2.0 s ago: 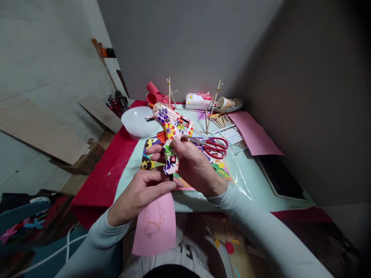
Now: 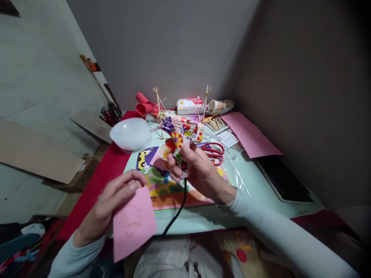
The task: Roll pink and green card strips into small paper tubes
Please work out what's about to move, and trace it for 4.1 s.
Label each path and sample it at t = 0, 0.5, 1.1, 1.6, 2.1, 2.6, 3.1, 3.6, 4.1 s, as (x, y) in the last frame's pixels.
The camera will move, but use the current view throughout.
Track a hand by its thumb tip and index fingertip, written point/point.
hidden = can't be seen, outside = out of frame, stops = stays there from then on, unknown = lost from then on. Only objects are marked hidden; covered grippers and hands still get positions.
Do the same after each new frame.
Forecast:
floral patterned glue gun: (181, 135) (175, 150) (170, 147) (167, 167) (163, 165) (164, 165) stops
pink card with a drawing: (133, 222) (115, 199) (134, 180) (131, 184) (131, 188) (132, 187) stops
left hand: (141, 180)/(144, 182) (115, 166)/(120, 175) (129, 157)/(127, 152) (130, 162)/(128, 154) stops
right hand: (180, 144)/(175, 159) (181, 158)/(176, 172) (175, 157)/(163, 172) (173, 179)/(163, 177) (171, 177)/(160, 186) (169, 175)/(161, 181) (170, 176)/(162, 181) (167, 176)/(169, 185) (169, 178)/(169, 186)

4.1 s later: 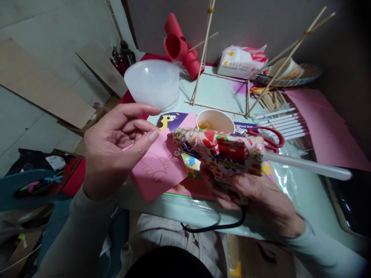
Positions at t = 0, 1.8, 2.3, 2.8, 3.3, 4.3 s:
floral patterned glue gun: (219, 151) (214, 158) (212, 159) (212, 158) (211, 159) hidden
pink card with a drawing: (158, 164) (162, 175) (163, 177) (163, 174) (162, 170) (157, 163)
left hand: (158, 130)/(158, 110) (164, 141)/(162, 140) (164, 142)/(164, 141) (162, 140)/(160, 140) (160, 136)/(158, 137) (152, 131)/(150, 130)
right hand: (232, 178)/(216, 182) (229, 187)/(206, 189) (223, 185)/(197, 178) (223, 182)/(207, 183) (219, 181)/(205, 180) unknown

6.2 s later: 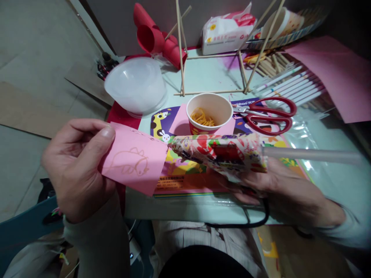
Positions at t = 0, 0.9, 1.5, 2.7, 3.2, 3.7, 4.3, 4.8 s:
floral patterned glue gun: (219, 153) (139, 151) hidden (117, 145) stops
pink card with a drawing: (134, 159) outside hidden (242, 130) (221, 138) (223, 141) (221, 147) (220, 144)
right hand: (236, 174)/(221, 182) (137, 171)/(148, 156) (118, 178)/(116, 169) (280, 119)/(270, 113) (279, 150)/(256, 120) (263, 156)/(261, 121) (263, 158)/(253, 133) (253, 157)/(258, 125)

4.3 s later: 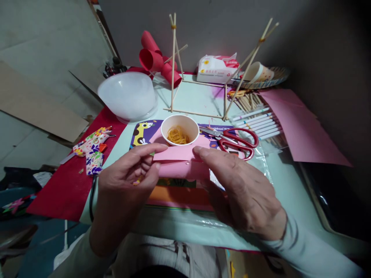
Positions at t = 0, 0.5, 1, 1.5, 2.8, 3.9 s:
pink card with a drawing: (179, 164) (179, 161) (179, 163) (179, 163) (179, 156) (190, 154)
left hand: (161, 163)/(164, 148) (158, 164)/(163, 147) (160, 162)/(163, 150) (159, 163)/(160, 154) (161, 159)/(147, 149) (204, 161)/(157, 120)
right hand: (210, 180)/(197, 157) (202, 178)/(202, 151) (202, 179)/(198, 153) (198, 180)/(190, 158) (209, 156)/(209, 158) (212, 164)/(216, 173)

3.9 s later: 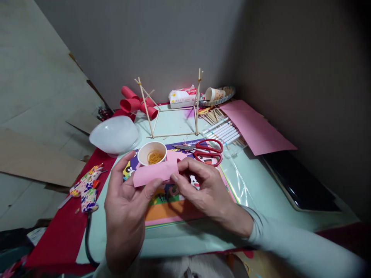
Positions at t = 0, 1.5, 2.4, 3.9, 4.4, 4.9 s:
pink card with a drawing: (156, 172) (163, 185) (157, 207) (159, 176) stops
left hand: (163, 175)/(133, 152) (132, 181)/(115, 157) (171, 200)/(166, 193) (136, 188)/(143, 189) (143, 189)/(142, 191) (143, 184)/(140, 186)
right hand: (172, 175)/(176, 182) (154, 207)/(153, 173) (163, 203)/(163, 194) (173, 174)/(173, 184) (171, 171)/(176, 185) (170, 175)/(173, 185)

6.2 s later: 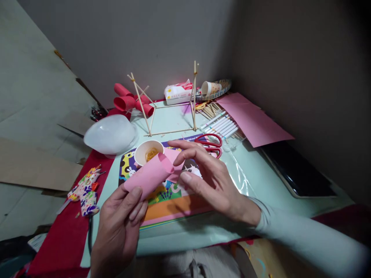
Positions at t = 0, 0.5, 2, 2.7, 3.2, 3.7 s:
pink card with a drawing: (148, 178) (158, 180) (168, 200) (165, 212) (167, 205) (159, 191)
left hand: (146, 186)/(136, 195) (156, 190)/(148, 190) (166, 211)/(167, 193) (176, 228)/(168, 194) (147, 217)/(159, 187) (153, 210)/(147, 205)
right hand: (179, 174)/(177, 172) (175, 175)/(173, 162) (156, 212)/(165, 169) (148, 222)/(157, 165) (163, 189)/(171, 156) (170, 178)/(172, 158)

